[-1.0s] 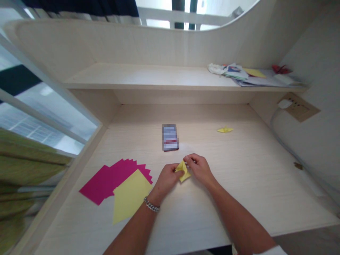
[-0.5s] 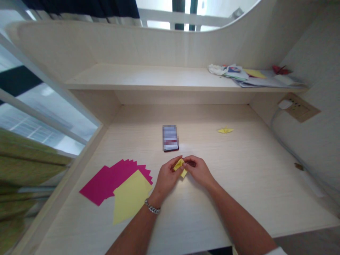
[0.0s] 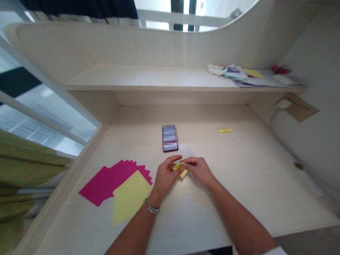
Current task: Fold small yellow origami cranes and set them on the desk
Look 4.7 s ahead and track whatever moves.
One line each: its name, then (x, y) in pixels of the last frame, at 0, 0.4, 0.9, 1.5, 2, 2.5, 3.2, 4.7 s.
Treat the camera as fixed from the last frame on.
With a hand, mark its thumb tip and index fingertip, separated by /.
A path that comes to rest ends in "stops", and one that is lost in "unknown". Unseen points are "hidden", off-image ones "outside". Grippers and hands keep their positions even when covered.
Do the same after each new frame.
partly folded yellow origami paper: (181, 169) (184, 166) (184, 166) (184, 167) (183, 167) (183, 168) (182, 169) (184, 178)
left hand: (184, 167)/(181, 157) (180, 163)/(181, 158) (181, 164)/(183, 160) (182, 164)/(182, 161) (182, 164)/(181, 161) (182, 165)/(181, 163) (182, 164)/(182, 162) (186, 173)/(186, 175)

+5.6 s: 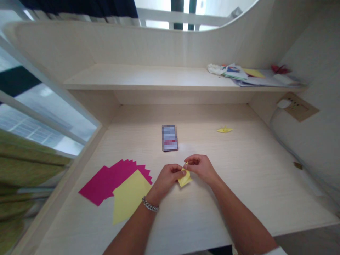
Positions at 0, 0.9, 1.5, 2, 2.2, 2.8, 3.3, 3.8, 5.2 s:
partly folded yellow origami paper: (185, 178) (185, 175) (181, 165) (182, 164) (182, 162) (184, 165) (184, 165) (184, 165) (183, 168)
left hand: (187, 173)/(186, 175) (186, 170)/(185, 170) (186, 169)/(183, 160) (183, 166)/(182, 158) (184, 166)/(182, 158) (185, 168)/(184, 159) (184, 168)/(184, 159) (185, 168)/(182, 158) (181, 166)/(180, 162)
right hand: (184, 168)/(185, 162) (185, 161)/(184, 162) (184, 163)/(185, 161) (184, 163)/(185, 159) (183, 164)/(184, 160) (184, 163)/(183, 162) (184, 162)/(182, 161) (185, 161)/(183, 160) (184, 164)/(183, 162)

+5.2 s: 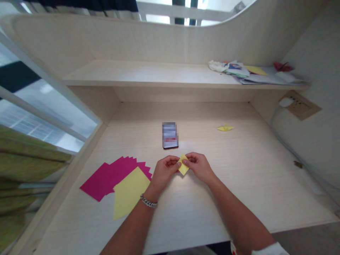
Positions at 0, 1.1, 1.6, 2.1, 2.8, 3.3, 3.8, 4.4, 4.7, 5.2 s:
partly folded yellow origami paper: (183, 166) (184, 165) (184, 164) (179, 159) stops
left hand: (181, 164)/(180, 159) (185, 168)/(182, 162) (183, 164)/(183, 165) (180, 161)/(178, 156) (180, 161)/(178, 155) stops
right hand: (183, 162)/(183, 160) (183, 164)/(184, 159) (185, 160)/(184, 161) (185, 160)/(183, 157) (185, 160)/(182, 158) (185, 161)/(183, 157) (185, 162)/(183, 158) (186, 162)/(182, 159) (187, 158)/(184, 153) (186, 159)/(185, 153)

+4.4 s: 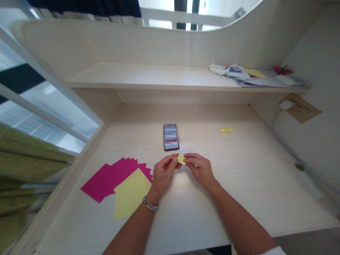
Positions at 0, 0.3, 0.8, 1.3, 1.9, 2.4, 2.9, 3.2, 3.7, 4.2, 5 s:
partly folded yellow origami paper: (181, 160) (181, 159) (181, 161) (181, 164) (181, 168) (181, 168) (179, 167) (178, 166) (178, 166) (180, 165) (181, 165)
left hand: (177, 161)/(178, 155) (178, 161)/(178, 154) (178, 162)/(178, 155) (181, 165)/(179, 153) (181, 168)/(183, 162) (182, 167)/(183, 163) (180, 165)/(182, 160) (179, 164)/(181, 161) (179, 165)/(181, 162) (182, 165)/(183, 159) (183, 165)/(183, 157)
right hand: (187, 163)/(183, 161) (188, 159)/(185, 154) (187, 161)/(186, 154) (187, 163)/(184, 158) (186, 163)/(183, 161) (185, 163)/(184, 165) (184, 161)/(183, 162) (184, 163)/(180, 160) (181, 167)/(179, 161) (184, 162)/(181, 160) (184, 164)/(181, 159)

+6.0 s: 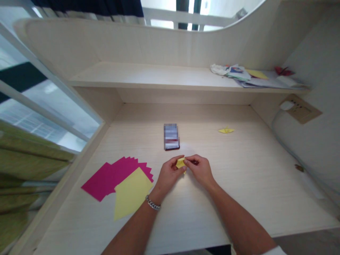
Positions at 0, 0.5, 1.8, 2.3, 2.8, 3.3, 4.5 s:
partly folded yellow origami paper: (181, 164) (182, 168) (185, 175) (181, 165) (179, 163) (177, 162) (182, 168)
left hand: (187, 167)/(185, 156) (184, 164)/(185, 158) (186, 169)/(187, 173) (180, 164)/(181, 156) (178, 165)/(180, 156) (176, 164)/(177, 155) (185, 167)/(183, 156)
right hand: (186, 161)/(185, 160) (185, 163)/(183, 160) (185, 163)/(185, 162) (183, 163)/(185, 162) (181, 167)/(185, 162) (180, 167)/(184, 164) (185, 165)/(182, 161)

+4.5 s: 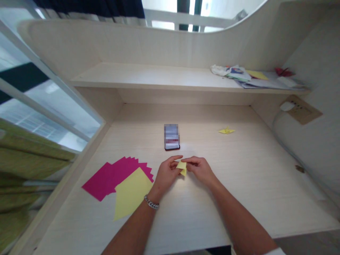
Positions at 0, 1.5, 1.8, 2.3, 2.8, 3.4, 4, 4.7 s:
partly folded yellow origami paper: (182, 168) (183, 166) (184, 166) (183, 166) (186, 172) (187, 173) (183, 167) (185, 162)
left hand: (185, 167)/(183, 157) (184, 163)/(183, 162) (184, 164)/(183, 162) (183, 163)/(182, 162) (187, 168)/(186, 168) (188, 168)/(187, 170) (183, 162)/(180, 158) (186, 166)/(182, 160)

